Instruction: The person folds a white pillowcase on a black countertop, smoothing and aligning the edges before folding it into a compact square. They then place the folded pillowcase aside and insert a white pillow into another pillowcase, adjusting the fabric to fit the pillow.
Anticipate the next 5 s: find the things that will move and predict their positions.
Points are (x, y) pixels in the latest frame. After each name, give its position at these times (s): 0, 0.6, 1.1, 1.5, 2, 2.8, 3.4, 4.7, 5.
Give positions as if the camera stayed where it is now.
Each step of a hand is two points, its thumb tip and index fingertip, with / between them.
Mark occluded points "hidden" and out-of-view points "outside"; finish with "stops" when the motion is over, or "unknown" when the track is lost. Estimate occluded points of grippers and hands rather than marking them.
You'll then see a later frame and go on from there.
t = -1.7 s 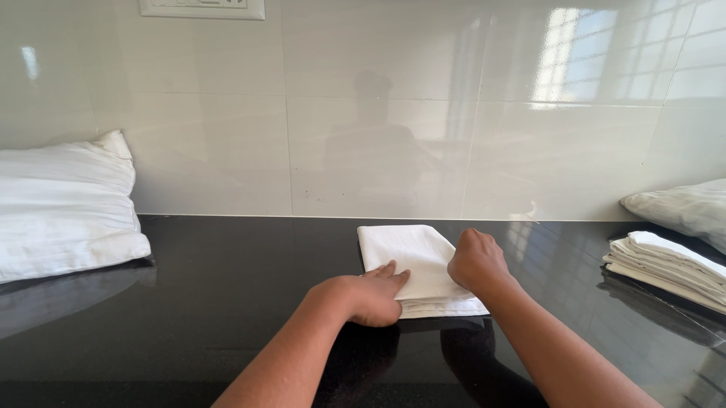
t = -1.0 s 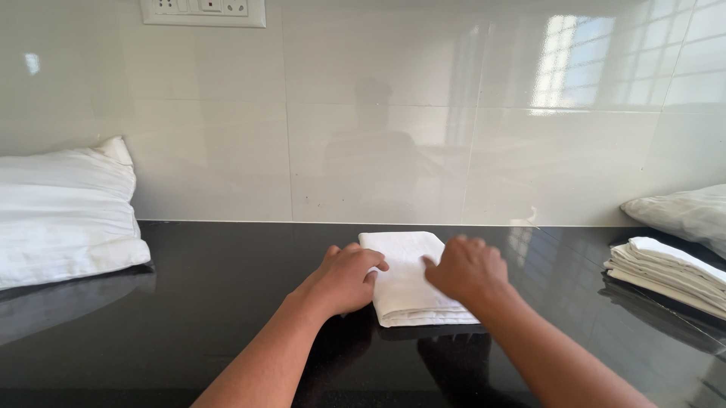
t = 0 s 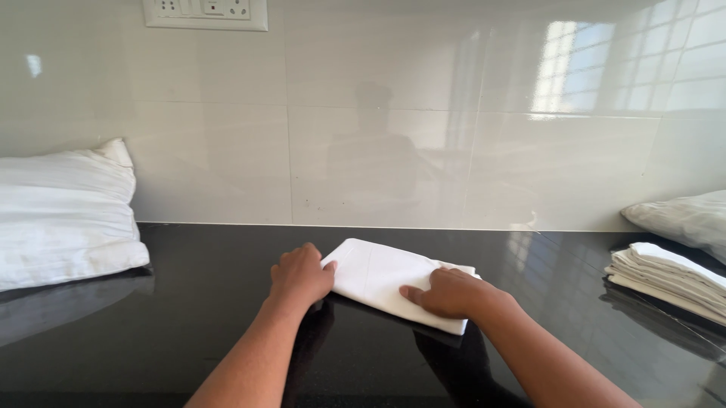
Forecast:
white pillowcase: (392, 282) (397, 280) (398, 286) (393, 284) (398, 296) (399, 302) (410, 289) (420, 306) (423, 310)
left hand: (335, 262)/(319, 266) (342, 285)/(330, 279) (426, 290)/(430, 273) (365, 268)/(362, 255) (339, 269)/(334, 258) (353, 263)/(341, 270) (409, 285)/(404, 265) (374, 283)/(353, 282) (355, 285)/(353, 286)
right hand: (416, 291)/(436, 280) (441, 272)/(436, 244) (416, 295)/(425, 272) (398, 290)/(427, 266) (412, 295)/(425, 268) (410, 279)/(427, 263) (409, 276)/(434, 258) (432, 283)/(461, 284) (435, 283)/(445, 288)

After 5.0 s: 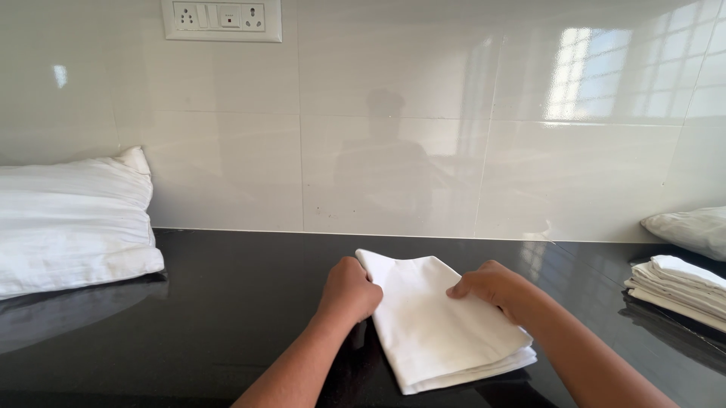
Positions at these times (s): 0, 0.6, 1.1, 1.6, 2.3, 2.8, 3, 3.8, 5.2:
white pillowcase: (438, 320) (426, 298) (413, 305) (408, 290) (411, 288) (401, 299) (399, 313) (400, 296) (404, 300)
left hand: (369, 292)/(367, 294) (371, 272)/(372, 274) (371, 273)/(370, 283) (379, 282)/(357, 271) (376, 291)/(354, 267) (361, 266)/(359, 285) (354, 278)/(325, 298) (367, 270)/(350, 270) (390, 296)/(346, 286)
right hand: (450, 292)/(460, 298) (453, 265)/(448, 274) (449, 274)/(448, 283) (441, 268)/(440, 265) (443, 242)/(438, 247) (434, 245)/(422, 255) (429, 255)/(419, 284) (439, 281)/(430, 276) (437, 284)/(431, 278)

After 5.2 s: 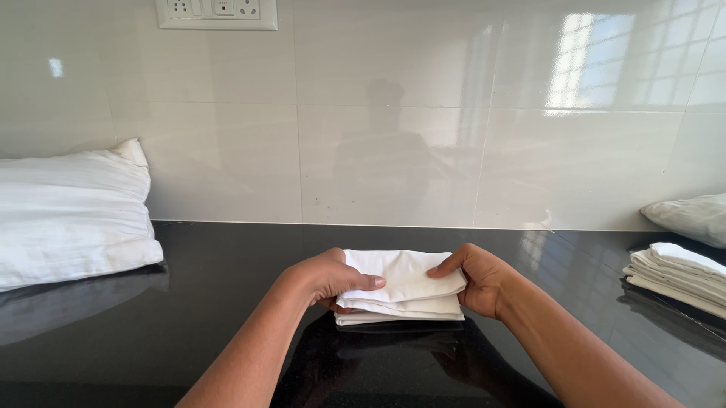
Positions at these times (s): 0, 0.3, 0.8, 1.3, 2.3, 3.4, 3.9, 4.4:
white pillowcase: (400, 286) (402, 289) (408, 282) (410, 279) (414, 275) (409, 276) (403, 280) (413, 285)
left hand: (386, 282)/(343, 273) (385, 301)/(350, 288) (399, 306)/(364, 241) (392, 304)/(395, 262) (386, 301)/(389, 267) (391, 269)/(391, 251) (385, 275)/(368, 254) (385, 282)/(365, 256)
right hand: (433, 269)/(427, 264) (433, 278)/(424, 271) (427, 280)/(432, 274) (435, 277)/(433, 268) (441, 267)/(440, 265) (401, 279)/(422, 254) (403, 273)/(441, 258) (431, 270)/(470, 267)

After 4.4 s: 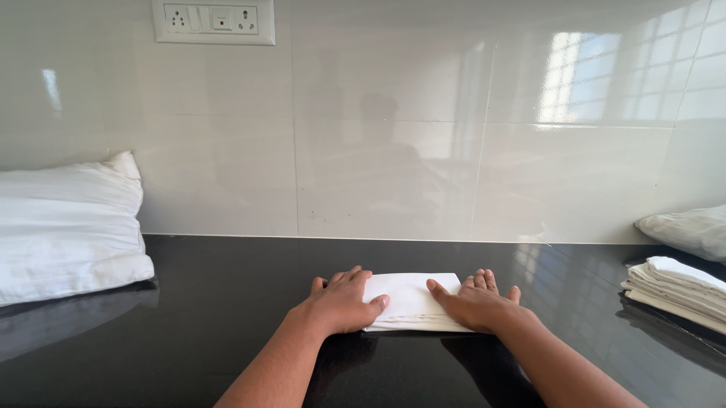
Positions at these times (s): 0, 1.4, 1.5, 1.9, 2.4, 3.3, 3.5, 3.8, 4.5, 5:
white pillowcase: (412, 301) (663, 231) (678, 246) (694, 286) (705, 294) stops
white striped pillow: (66, 231) (66, 231) (66, 231) (66, 231) (66, 231) (66, 231) outside outside (197, 267) (371, 262)
left hand: (384, 298)/(363, 271) (587, 201)/(554, 183) (615, 213)/(593, 184) (673, 290)/(690, 270) (518, 261)/(518, 246) outside outside outside (228, 291)/(249, 264) (416, 296)/(404, 270)
right hand: (429, 285)/(468, 282) (708, 247)/(698, 250) (718, 267)/(715, 274) outside (590, 282)/(594, 275) (115, 297)/(101, 229) (112, 299)/(94, 236) (130, 285)/(119, 263) (378, 289)/(371, 280) (542, 316)/(521, 296)

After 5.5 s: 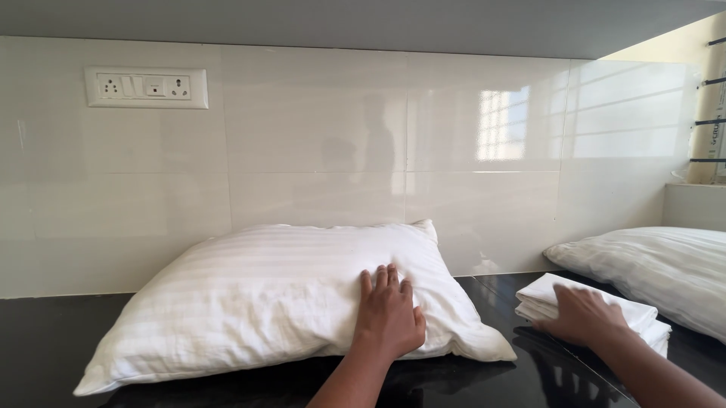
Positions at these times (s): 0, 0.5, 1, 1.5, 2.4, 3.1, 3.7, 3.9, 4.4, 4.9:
white pillowcase: (588, 304) (586, 303) (497, 240) (347, 274) (319, 289) (336, 261) (335, 301) (329, 303) (333, 311) (336, 309)
white striped pillow: (301, 297) (308, 298) (291, 304) (286, 313) stops
left hand: (415, 310)/(401, 279) (419, 313)/(405, 276) (406, 302)/(402, 281) (322, 272)/(317, 263) (294, 307)/(294, 268) (286, 276)/(272, 227) (281, 292)/(288, 266) (332, 358)/(331, 303) (310, 325)/(320, 311) (307, 293)/(301, 303)
right hand: (536, 326)/(559, 300) (563, 304)/(569, 300) (509, 250)/(501, 221) (340, 293)/(348, 278) (321, 329)/(334, 272) (392, 245)/(392, 256) (387, 279)/(411, 290) (388, 279)/(410, 290) (398, 272)/(391, 289) (382, 295)/(379, 275)

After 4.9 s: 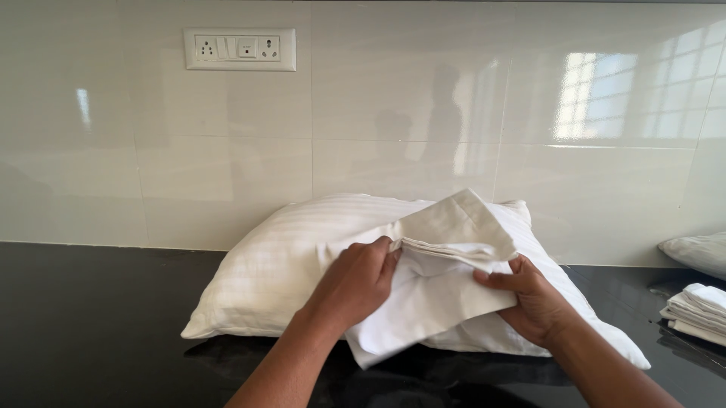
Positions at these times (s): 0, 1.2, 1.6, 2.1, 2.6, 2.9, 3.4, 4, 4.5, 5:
white pillowcase: (431, 278) (419, 284) (422, 292) (418, 305) (408, 307) (418, 308) (409, 310) (446, 303) (459, 301) (453, 310)
left hand: (398, 258)/(389, 269) (414, 238)/(407, 237) (330, 220)/(328, 234) (370, 229)/(362, 213) (428, 273)/(411, 270) (315, 223)/(314, 228) (411, 227)/(407, 230) (420, 325)/(410, 305) (357, 288)/(340, 269) (386, 223)/(394, 209)
right hand: (476, 269)/(469, 248) (440, 255)/(434, 253) (520, 245)/(507, 242) (482, 239)/(485, 245) (449, 249)/(438, 256) (515, 238)/(513, 243) (433, 254)/(441, 204) (530, 213)/(516, 202) (649, 239)/(651, 222) (541, 232)/(572, 186)

